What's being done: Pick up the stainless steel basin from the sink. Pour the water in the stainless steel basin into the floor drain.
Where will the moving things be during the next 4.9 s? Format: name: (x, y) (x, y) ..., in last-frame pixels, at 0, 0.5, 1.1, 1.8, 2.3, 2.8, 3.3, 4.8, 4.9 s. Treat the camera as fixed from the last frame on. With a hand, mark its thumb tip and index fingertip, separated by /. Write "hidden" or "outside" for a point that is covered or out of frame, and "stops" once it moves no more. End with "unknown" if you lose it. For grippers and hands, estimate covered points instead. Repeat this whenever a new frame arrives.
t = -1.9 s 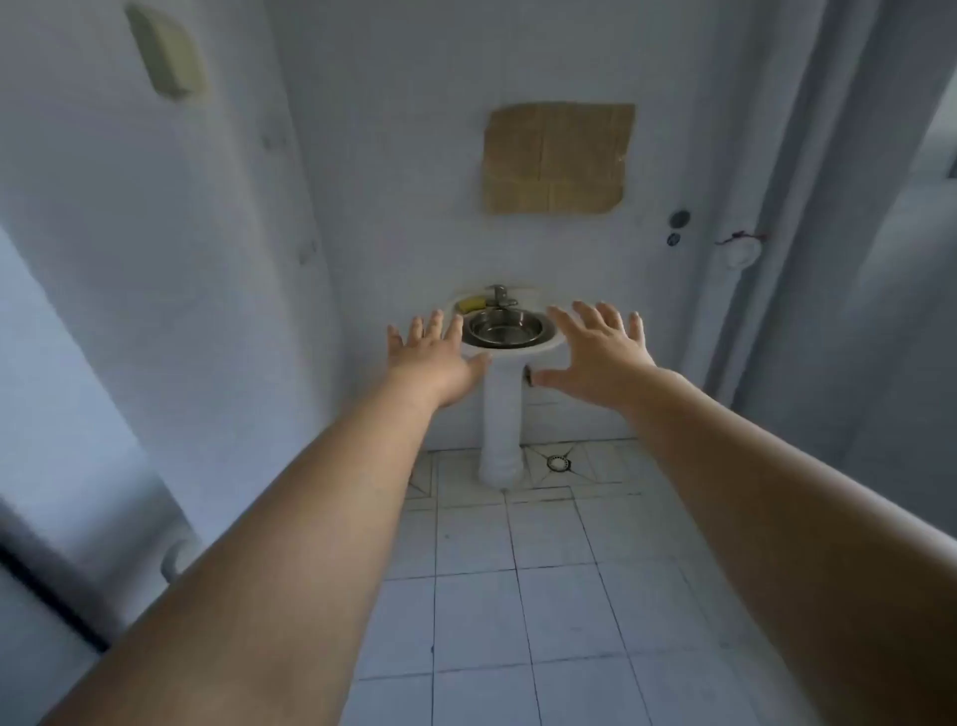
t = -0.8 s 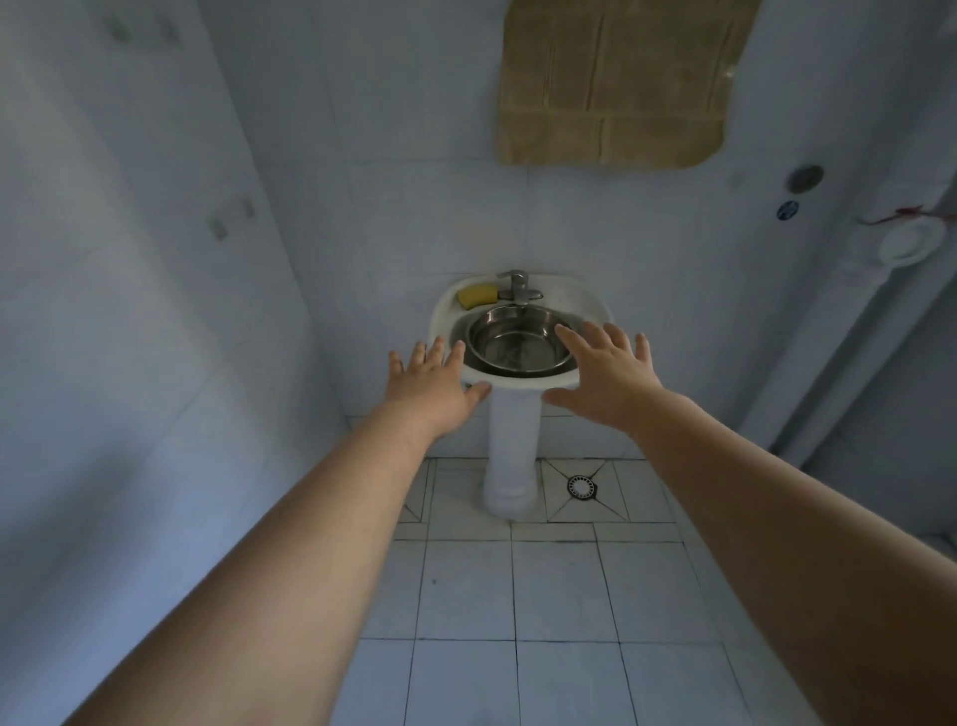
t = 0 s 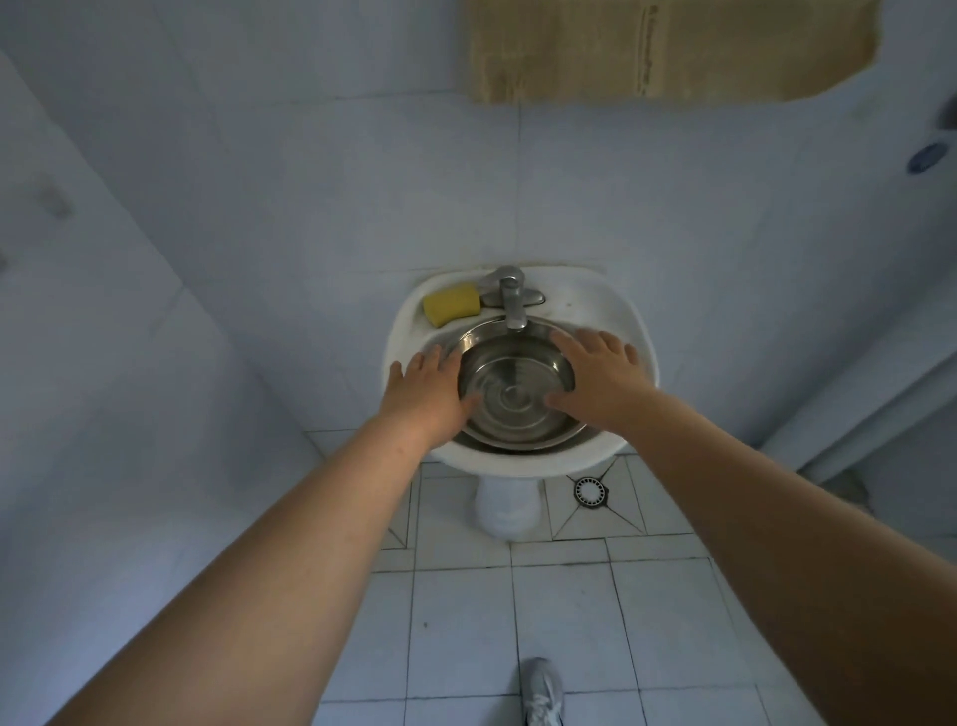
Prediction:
stainless steel basin: (517, 385) (517, 385) (518, 380) (521, 386) (522, 391) (518, 407) (534, 406) (886, 476) (882, 461)
left hand: (478, 388)/(457, 340) (462, 360)/(452, 333) (448, 352)/(450, 354) (446, 357)/(447, 358) (446, 354)/(445, 356) (437, 379)/(434, 393) (463, 365)/(457, 375) (776, 406)/(768, 418) (777, 395)/(765, 408)
right hand: (542, 393)/(553, 325) (546, 355)/(549, 313) (577, 364)/(586, 342) (589, 367)/(593, 355) (592, 367)/(597, 359) (589, 379)/(595, 372) (613, 400)/(623, 394) outside outside

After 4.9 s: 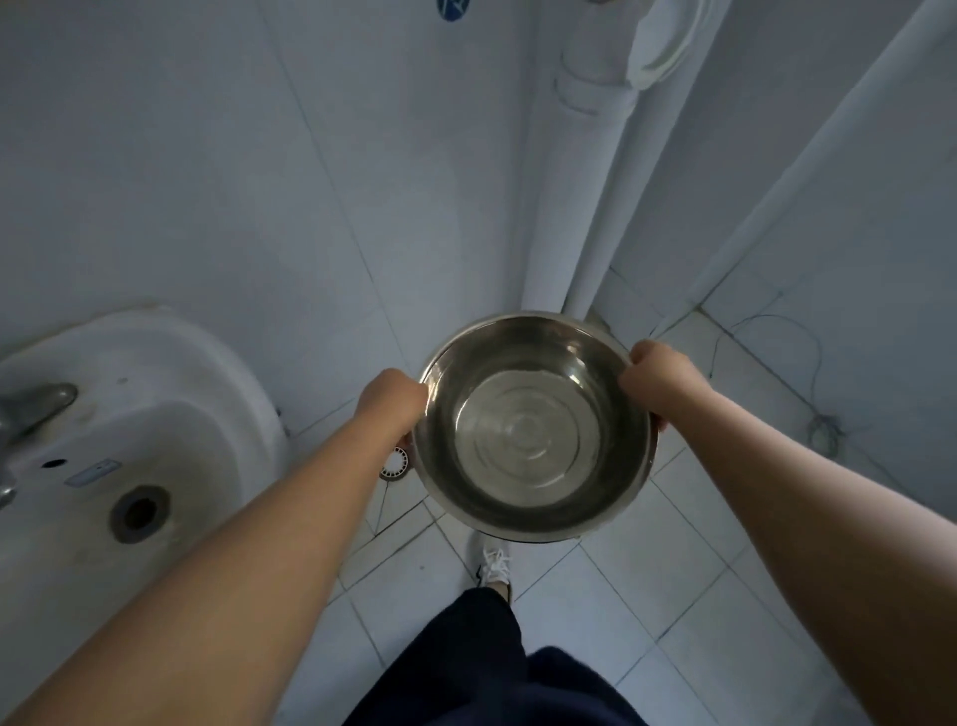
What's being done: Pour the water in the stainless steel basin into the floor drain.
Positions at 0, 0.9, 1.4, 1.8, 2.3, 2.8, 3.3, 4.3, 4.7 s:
stainless steel basin: (534, 427) (486, 325) (465, 378) (452, 413) (439, 438) (430, 451) (431, 450) (451, 441) (446, 442)
left hand: (420, 391)/(417, 410) (410, 371)/(411, 391) (399, 435)/(408, 440) (413, 471)/(420, 475) (412, 486)/(415, 486) (404, 490)/(408, 494) (402, 494)/(403, 492) (424, 485)/(429, 486) (421, 482)/(426, 485)
right hand: (626, 381)/(626, 376) (517, 253)/(516, 249) (483, 314)/(476, 307) (458, 353)/(455, 350) (437, 391)/(435, 388) (420, 408)/(426, 406) (417, 406)/(425, 404) (436, 399)/(445, 399) (433, 401)/(443, 400)

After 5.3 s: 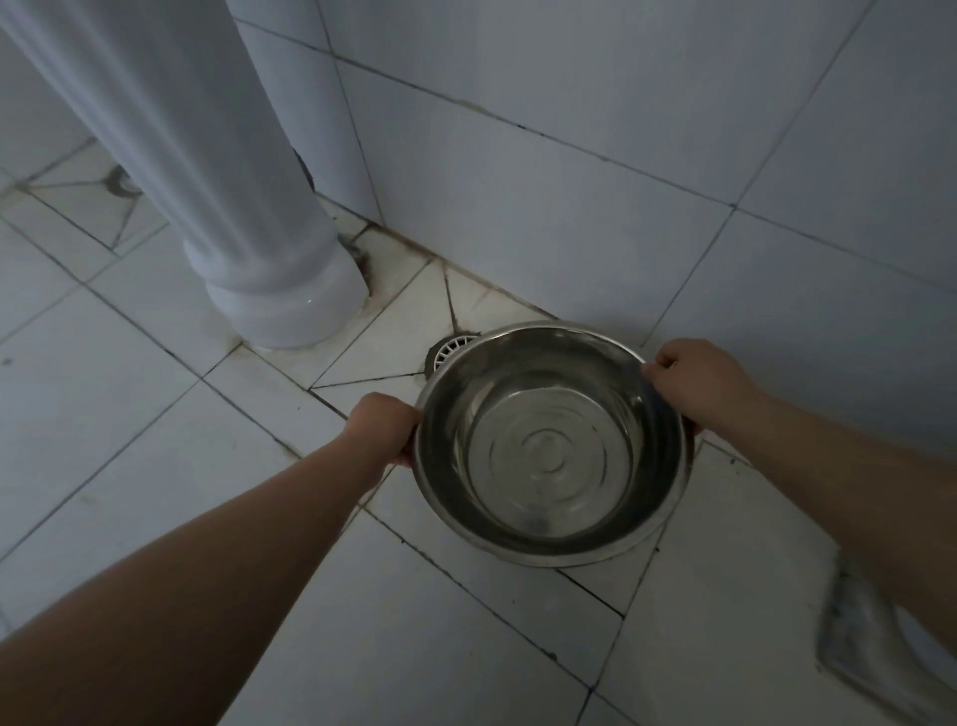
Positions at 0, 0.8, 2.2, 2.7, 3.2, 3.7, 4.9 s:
right hand: (644, 364)/(656, 383) (643, 355)/(653, 375) (645, 355)/(649, 370) (644, 351)/(645, 362) (643, 349)/(643, 355) (641, 350)/(641, 354) (641, 349)/(636, 352)

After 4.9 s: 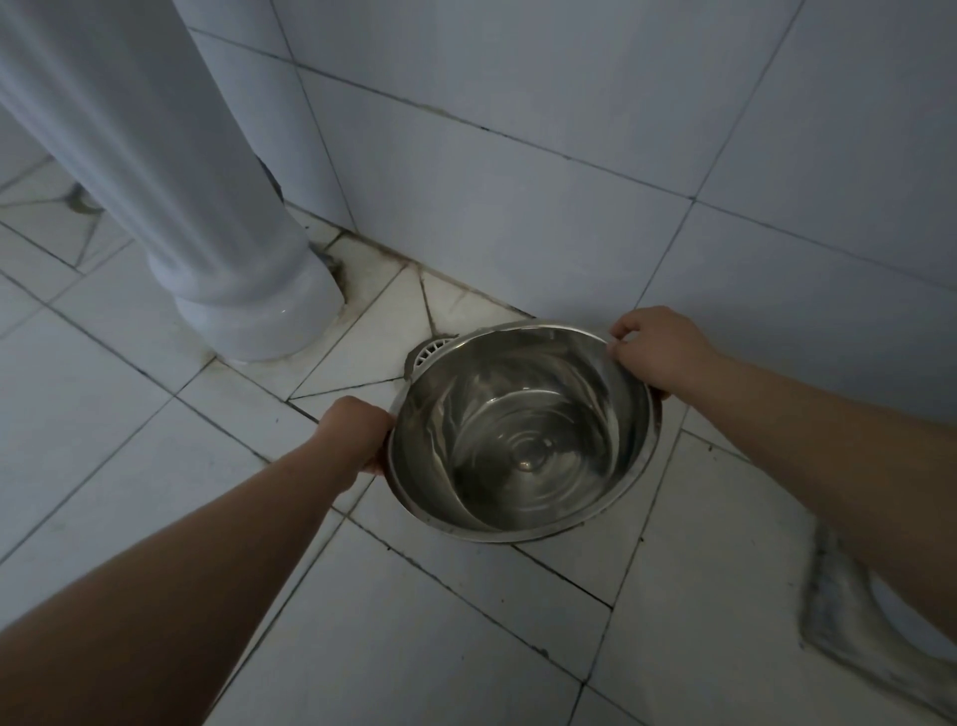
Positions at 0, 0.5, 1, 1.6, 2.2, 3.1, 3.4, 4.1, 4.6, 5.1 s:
left hand: (393, 430)/(392, 439) (390, 424)/(390, 426) (389, 423)/(389, 424) (388, 424)/(388, 422) (388, 416)/(389, 431) (385, 436)/(377, 451) (382, 433)/(382, 445) (380, 423)/(380, 423) stops
right hand: (614, 342)/(610, 345) (611, 338)/(609, 343) (613, 336)/(607, 334) (610, 334)/(605, 327) stops

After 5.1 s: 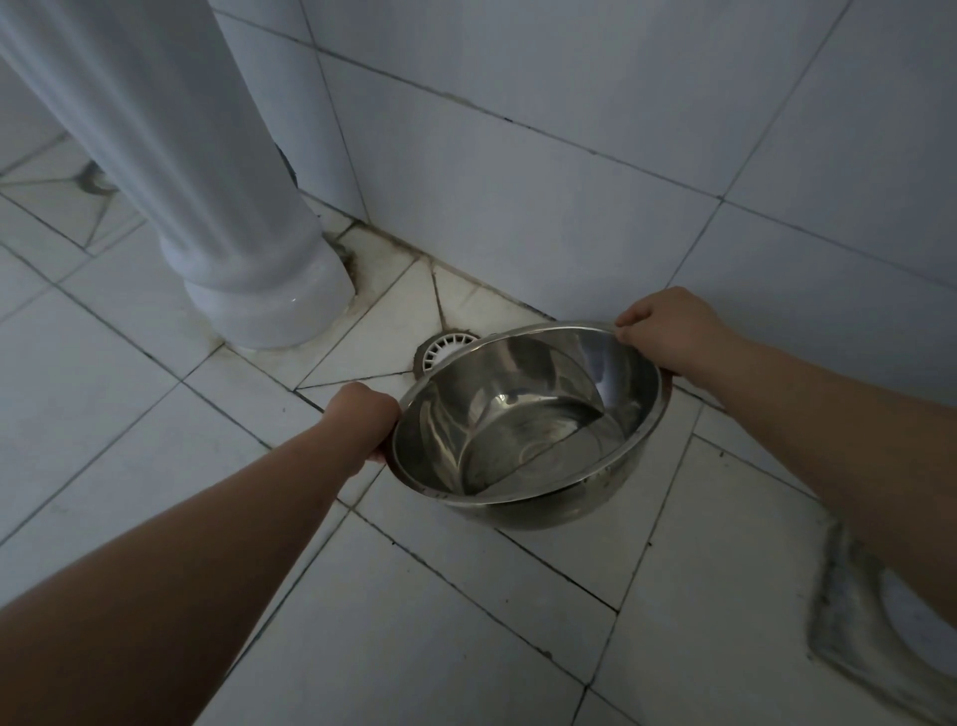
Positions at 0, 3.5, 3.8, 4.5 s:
stainless steel basin: (528, 425) (518, 412) stops

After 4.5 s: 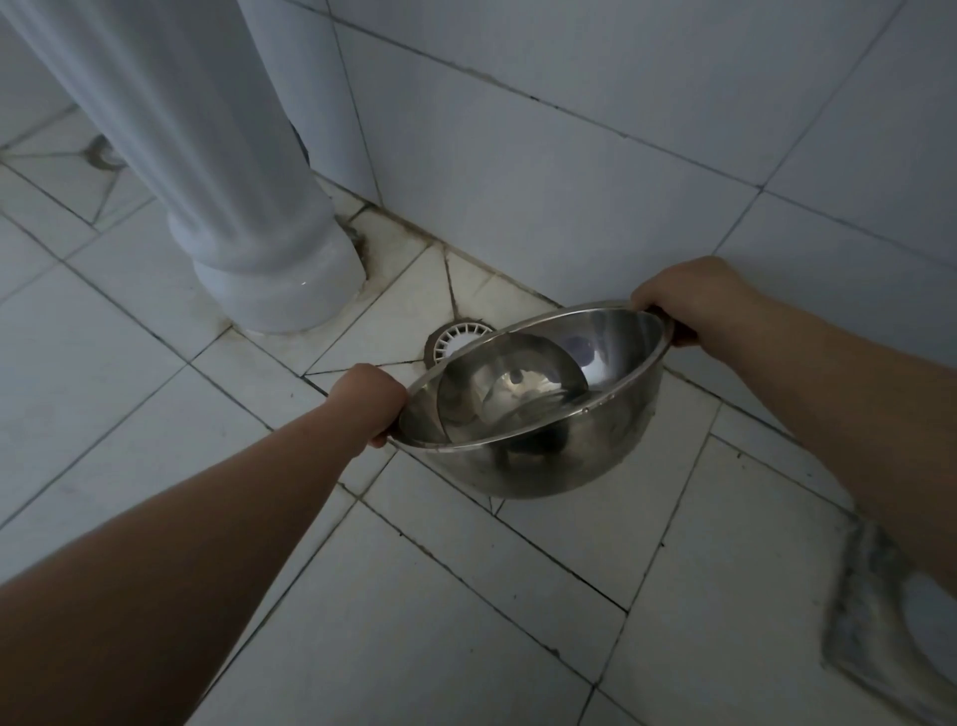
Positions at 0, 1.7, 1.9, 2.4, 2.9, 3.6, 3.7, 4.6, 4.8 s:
stainless steel basin: (531, 401) (525, 386) (526, 383) (530, 372) (533, 360) (521, 338) (517, 333) (467, 289) (465, 288)
left hand: (401, 395)/(405, 399) (389, 410)/(385, 419) (390, 413)/(387, 423) (410, 412)/(404, 423) (410, 424)/(402, 424) (394, 407)/(398, 412) (387, 407)/(393, 410) (365, 409)/(371, 402) (376, 408)/(379, 409)
right hand: (643, 317)/(649, 315) (629, 283)/(627, 274) (627, 277)/(627, 268) (621, 259)/(620, 254) (602, 232)/(609, 236) (572, 188)/(587, 215) (566, 181)/(574, 204) (533, 136)/(522, 148) (532, 132)/(517, 132)

